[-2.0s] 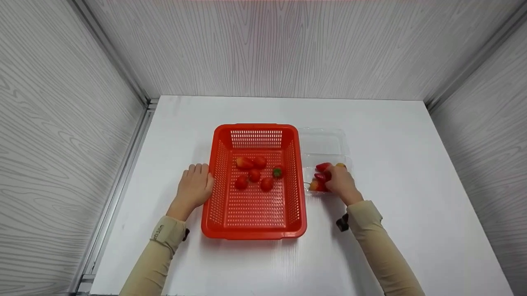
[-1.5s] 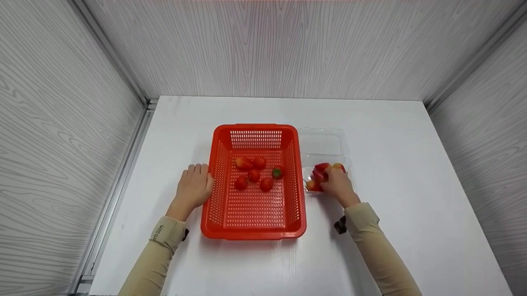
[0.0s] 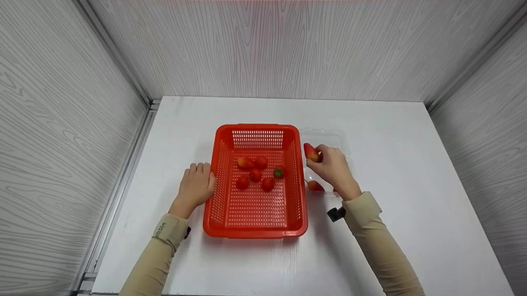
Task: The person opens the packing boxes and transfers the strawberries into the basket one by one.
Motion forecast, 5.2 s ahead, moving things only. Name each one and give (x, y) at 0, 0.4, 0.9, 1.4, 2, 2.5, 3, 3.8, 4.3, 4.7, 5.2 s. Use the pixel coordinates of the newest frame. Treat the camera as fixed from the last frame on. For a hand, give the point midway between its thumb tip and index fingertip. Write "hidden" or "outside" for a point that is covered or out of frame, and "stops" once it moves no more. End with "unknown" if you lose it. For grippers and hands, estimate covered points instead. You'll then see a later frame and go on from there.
red and yellow strawberry: (312, 153) (294, 151) (262, 159) (251, 176) (247, 190) stops
right hand: (307, 154) (288, 151) (260, 161) (248, 176) (248, 187) (246, 190) (245, 190) (254, 171) (282, 144) (303, 144) (319, 164)

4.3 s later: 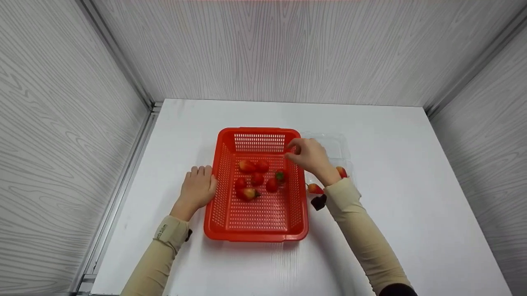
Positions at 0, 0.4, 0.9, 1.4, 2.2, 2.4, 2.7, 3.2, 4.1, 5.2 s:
red and yellow strawberry: (315, 189) (315, 189) (315, 189) (315, 189) (319, 184) (319, 185) (319, 185) (321, 185) (310, 163) (266, 186)
right hand: (284, 148) (305, 148) (320, 168) (310, 181) (311, 180) (311, 180) (311, 180) (314, 181) (306, 160) (260, 184)

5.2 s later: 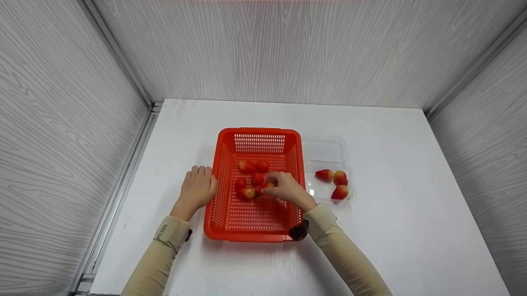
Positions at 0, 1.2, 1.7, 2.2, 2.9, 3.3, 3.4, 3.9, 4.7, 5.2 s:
red and yellow strawberry: (266, 187) (265, 195) stops
right hand: (260, 184) (262, 191) (261, 193) (260, 184) (293, 149) (318, 161) (319, 163) (321, 166) (319, 171) (319, 171)

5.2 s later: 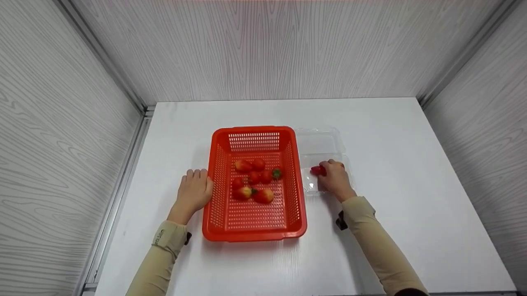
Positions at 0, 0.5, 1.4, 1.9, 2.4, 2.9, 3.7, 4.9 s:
red and yellow strawberry: (319, 170) (319, 168) (303, 156) (278, 177) (272, 198) (270, 208) stops
right hand: (315, 166) (312, 165) (299, 153) (272, 175) (266, 196) (268, 205) (269, 207) (277, 172)

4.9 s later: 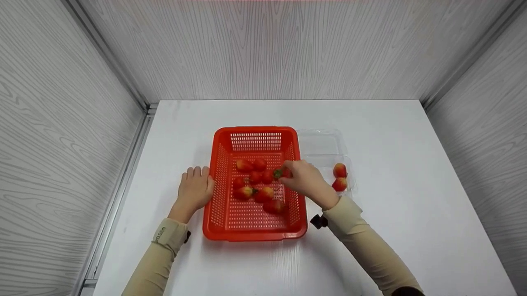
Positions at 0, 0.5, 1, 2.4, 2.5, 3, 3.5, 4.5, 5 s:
red and yellow strawberry: (340, 170) hidden hidden (327, 171) (327, 170) (328, 161) (310, 163) (264, 203) (261, 215)
right hand: (278, 172) (311, 147) (333, 162) (323, 170) (322, 169) (323, 160) (305, 161) (260, 201) (260, 210)

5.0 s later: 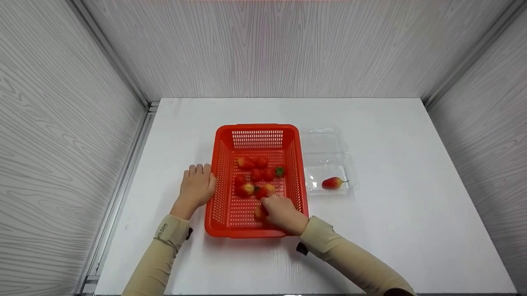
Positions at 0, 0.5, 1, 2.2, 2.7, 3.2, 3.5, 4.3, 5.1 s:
red and yellow strawberry: (332, 183) (332, 183) (332, 183) (332, 183) (333, 182) (331, 180) (331, 176) (332, 155) (297, 147)
right hand: (261, 207) (263, 211) (263, 211) (326, 161) (329, 177) (327, 177) (325, 174) (328, 152) (291, 144)

